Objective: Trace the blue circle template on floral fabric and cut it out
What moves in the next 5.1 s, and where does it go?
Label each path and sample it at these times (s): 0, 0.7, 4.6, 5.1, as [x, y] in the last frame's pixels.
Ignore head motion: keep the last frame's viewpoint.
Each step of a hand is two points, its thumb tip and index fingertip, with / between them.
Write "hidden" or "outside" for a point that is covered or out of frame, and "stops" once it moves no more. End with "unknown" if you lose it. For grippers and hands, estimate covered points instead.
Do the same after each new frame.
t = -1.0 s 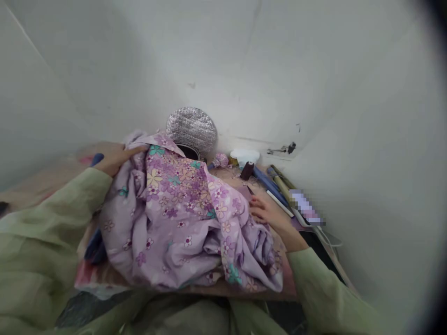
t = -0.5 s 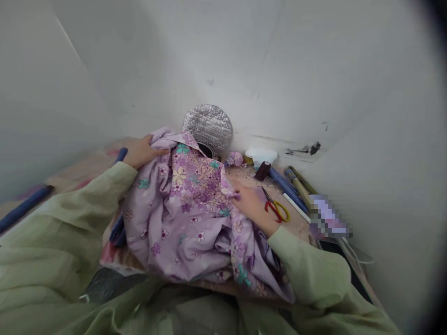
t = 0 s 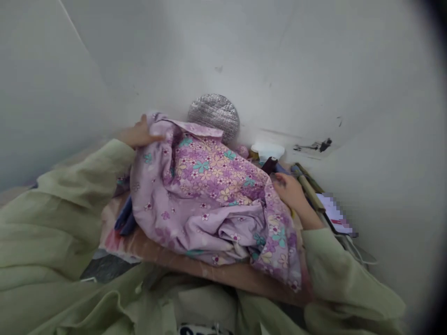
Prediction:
purple floral fabric: [206, 197] [194, 193] [195, 190] [204, 196]
right hand: [273, 183]/[271, 176] [267, 227]/[250, 203] [259, 126]/[259, 126] [253, 161]/[256, 160]

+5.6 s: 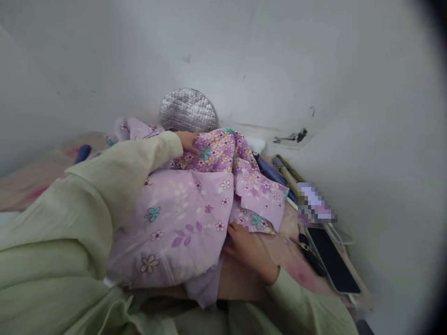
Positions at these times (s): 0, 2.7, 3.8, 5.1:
purple floral fabric: [199, 205] [194, 191] [184, 203] [191, 194]
right hand: [224, 248]/[222, 232] [217, 245]/[210, 225] [249, 283]/[229, 275] [235, 203]/[236, 198]

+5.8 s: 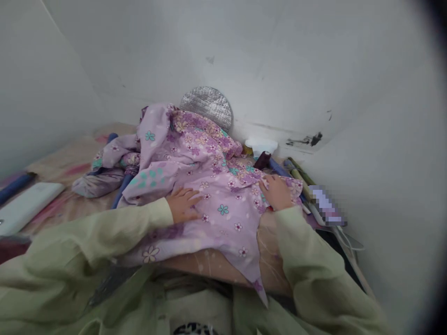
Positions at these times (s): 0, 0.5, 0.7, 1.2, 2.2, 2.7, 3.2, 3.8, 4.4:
purple floral fabric: [203, 184] [195, 187] [196, 184] [198, 180] [187, 174] [196, 160] [197, 176] [202, 160] [217, 157]
right hand: [261, 184]/[264, 185] [274, 290]/[269, 285] [250, 282]/[252, 270] [253, 274]/[241, 269] [310, 232]/[301, 223] [314, 162]/[312, 163] [318, 153]/[318, 159] [321, 120]/[332, 126] unknown

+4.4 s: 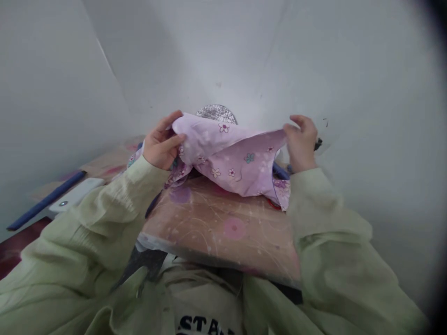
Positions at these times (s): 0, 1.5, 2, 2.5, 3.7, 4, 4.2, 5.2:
purple floral fabric: [223, 155] [208, 145] [218, 155] [196, 155] [197, 154] [194, 153] [195, 150] [192, 152]
red and yellow scissors: [271, 200] [271, 200] [271, 200] [271, 200] [271, 200] [271, 200] [274, 197] [291, 234]
left hand: [186, 138]/[180, 115] [201, 137]/[202, 131] unknown

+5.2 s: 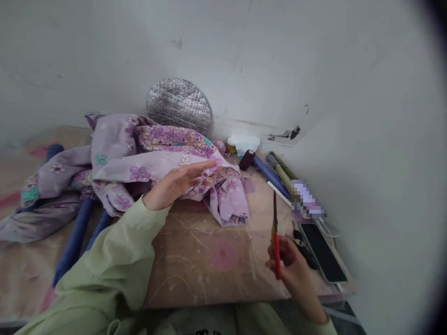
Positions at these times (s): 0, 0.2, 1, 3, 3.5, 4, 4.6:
purple floral fabric: [150, 166] [147, 171] [139, 190] [151, 176] [150, 176] [151, 177] [148, 195]
red and yellow scissors: [276, 240] [247, 260] [208, 256] [213, 255] [219, 254] [269, 218] [268, 207]
left hand: [189, 167]/[213, 166] [192, 175]/[219, 179] [192, 197]/[228, 218] [204, 221]/[200, 226] [198, 228]/[194, 228] [202, 232]/[202, 235] [195, 276]/[220, 282]
right hand: [263, 256]/[271, 240] [231, 298]/[237, 257] [208, 266]/[213, 251] [217, 263]/[204, 268] [227, 265]/[212, 276] [265, 220]/[271, 229] [260, 212]/[262, 209]

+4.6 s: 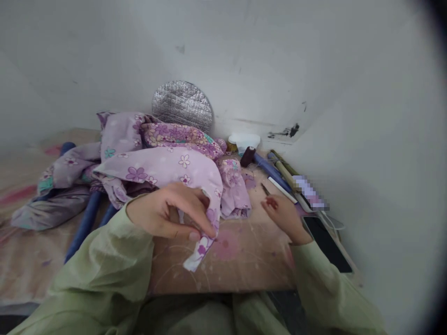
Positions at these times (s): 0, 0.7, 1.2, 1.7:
purple floral fabric: [157, 165] [183, 197] [197, 228] [194, 210]
red and yellow scissors: [270, 198] [280, 222] hidden hidden
right hand: [261, 203]/[264, 201] [285, 188]/[284, 170] [297, 266]/[280, 243] [249, 202]/[245, 192]

